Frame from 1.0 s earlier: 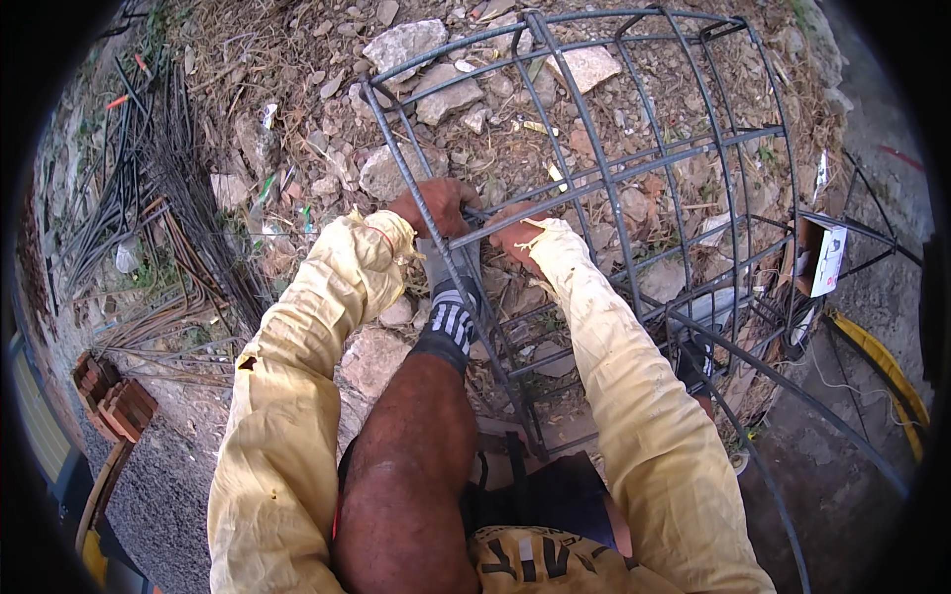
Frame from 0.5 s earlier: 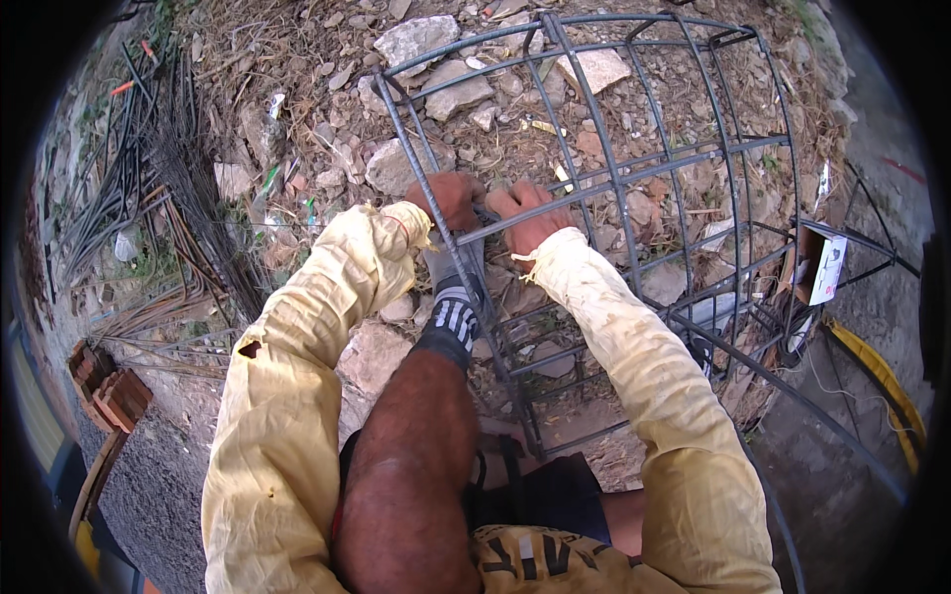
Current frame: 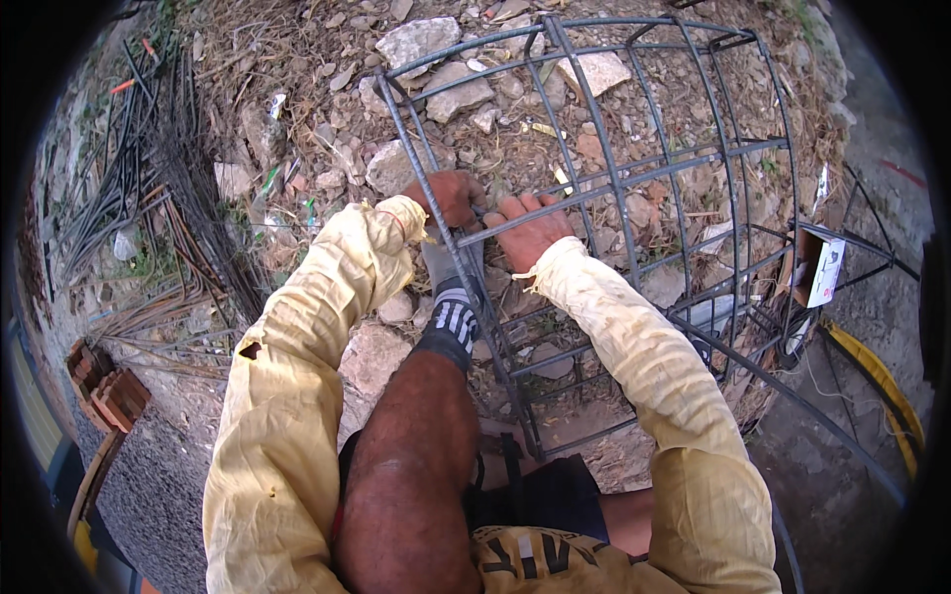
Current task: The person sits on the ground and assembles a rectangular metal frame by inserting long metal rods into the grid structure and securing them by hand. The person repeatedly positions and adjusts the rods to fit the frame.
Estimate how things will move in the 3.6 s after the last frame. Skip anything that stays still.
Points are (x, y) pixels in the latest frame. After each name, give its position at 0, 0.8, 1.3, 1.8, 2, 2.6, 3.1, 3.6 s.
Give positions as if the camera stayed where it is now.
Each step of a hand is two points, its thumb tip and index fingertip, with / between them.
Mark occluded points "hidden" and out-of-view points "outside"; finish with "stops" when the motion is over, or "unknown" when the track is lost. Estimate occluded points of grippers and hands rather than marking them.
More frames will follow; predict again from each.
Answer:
long steel rebar rod: (695, 331) (681, 323) (691, 328) (689, 328) (686, 329) (705, 347) (746, 348) (751, 352)
left hand: (472, 225)/(477, 205) (477, 222)/(475, 207) (475, 218)/(482, 211) (480, 216)/(480, 207) (478, 216)/(471, 205) stops
right hand: (508, 244)/(499, 225) (493, 222)/(500, 230) (496, 214)/(490, 224) (507, 239)/(504, 216) (499, 235)/(506, 222) (477, 219)/(489, 225) (496, 299)/(495, 293) (864, 453)/(823, 440)

